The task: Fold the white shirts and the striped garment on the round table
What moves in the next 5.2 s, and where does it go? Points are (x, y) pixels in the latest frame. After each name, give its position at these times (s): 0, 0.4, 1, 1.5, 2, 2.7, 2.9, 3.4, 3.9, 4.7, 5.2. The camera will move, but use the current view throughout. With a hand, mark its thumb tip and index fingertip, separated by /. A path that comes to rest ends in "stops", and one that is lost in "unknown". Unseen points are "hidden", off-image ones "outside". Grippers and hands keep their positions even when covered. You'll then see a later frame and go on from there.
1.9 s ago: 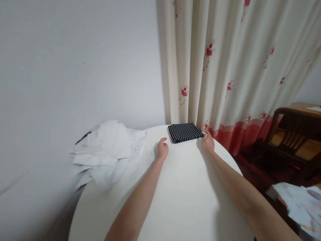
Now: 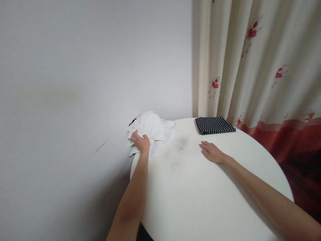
white long-sleeved shirt: (149, 127) (149, 127) (151, 126) (149, 123) (156, 123) (172, 134) (178, 138) (180, 141) (181, 144) (191, 155) (190, 151)
left hand: (144, 136)/(138, 130) (141, 136)/(134, 132) (147, 135)/(142, 124) (157, 135)/(162, 123) (171, 138)/(179, 130) (194, 153)/(200, 154) (177, 136)/(178, 128) (171, 136)/(171, 131) (169, 131)/(172, 130) (194, 152)/(197, 138) (179, 136)/(180, 139)
right hand: (202, 151)/(200, 145) (203, 151)/(200, 145) (203, 151)/(200, 145) (203, 151)/(200, 145) (203, 151)/(200, 145) (201, 144)/(198, 140) (196, 149)/(193, 142) (196, 157)/(191, 154) (199, 159)/(188, 154) (202, 138)/(206, 128) (208, 140)/(204, 135)

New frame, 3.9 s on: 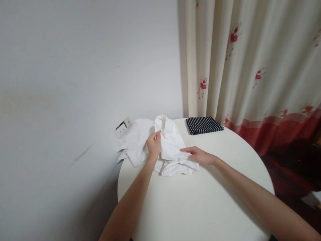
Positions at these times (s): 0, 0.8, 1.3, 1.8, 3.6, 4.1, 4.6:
white long-sleeved shirt: (172, 147) (183, 157) (182, 152) (182, 156) (183, 154) (183, 150) (184, 158)
left hand: (159, 133)/(162, 132) (184, 154)/(187, 139) (169, 139)/(170, 142) (178, 145)/(180, 144) (166, 123)/(168, 115) (159, 156)/(159, 154) (150, 155)/(146, 161)
right hand: (190, 161)/(179, 156) (192, 139)/(196, 129) (198, 141)/(194, 136) (195, 141)/(192, 130) (208, 118)/(210, 118) (206, 161)/(205, 153) (239, 140)/(232, 141)

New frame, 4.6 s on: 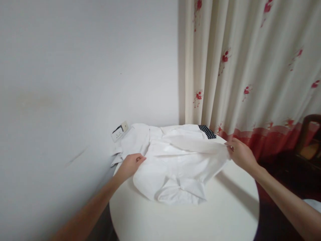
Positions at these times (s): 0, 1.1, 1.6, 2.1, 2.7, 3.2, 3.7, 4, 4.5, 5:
white long-sleeved shirt: (178, 163) (180, 173) (183, 173) (181, 172) (181, 172) (180, 172) (181, 172) (181, 169) (181, 168) (180, 166)
left hand: (145, 159)/(141, 165) (162, 176)/(163, 168) (129, 164)/(134, 161) (142, 177)/(147, 166) (129, 156)/(138, 155) (135, 152)/(138, 142) (162, 137)/(162, 132) (173, 124)/(172, 122) (154, 126)/(151, 124) (152, 126)/(150, 127)
right hand: (228, 147)/(223, 148) (206, 161)/(200, 154) (241, 152)/(235, 150) (225, 158)/(221, 153) (221, 165)/(215, 166) unknown

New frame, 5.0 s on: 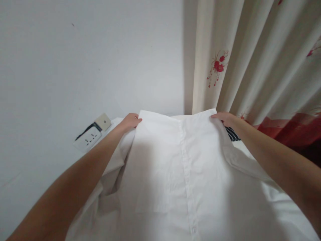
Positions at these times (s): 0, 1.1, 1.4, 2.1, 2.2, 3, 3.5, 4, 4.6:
white long-sleeved shirt: (188, 186) (187, 188) (188, 192) outside outside outside outside outside outside
left hand: (142, 121)/(140, 123) (183, 141)/(181, 132) (182, 148)/(181, 137) outside outside outside outside outside outside
right hand: (209, 114)/(212, 114) (186, 135)/(186, 128) (188, 141)/(187, 132) outside outside outside outside unknown

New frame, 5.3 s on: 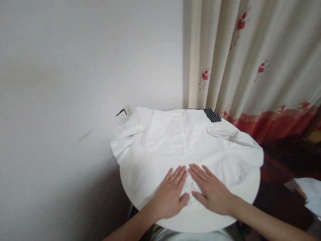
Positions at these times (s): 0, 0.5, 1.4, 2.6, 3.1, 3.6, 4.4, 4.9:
left hand: (187, 196)/(190, 173) (188, 197)/(192, 175) (188, 205)/(193, 183) (188, 204)/(193, 183) (187, 204)/(193, 183) (187, 203)/(193, 183) (133, 134)/(132, 130) (128, 128)/(130, 129)

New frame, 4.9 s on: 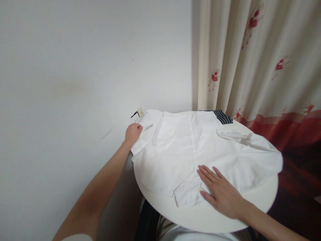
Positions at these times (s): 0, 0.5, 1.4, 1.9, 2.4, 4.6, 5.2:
left hand: (141, 128)/(142, 129) (174, 118)/(175, 119) (194, 149)/(195, 149) (172, 151)/(178, 149) (159, 161)/(162, 153) (151, 184)/(149, 190) (163, 159)/(164, 151)
right hand: (203, 192)/(196, 171) (203, 191)/(197, 171) (205, 138)/(204, 139) (218, 100)/(221, 99) unknown

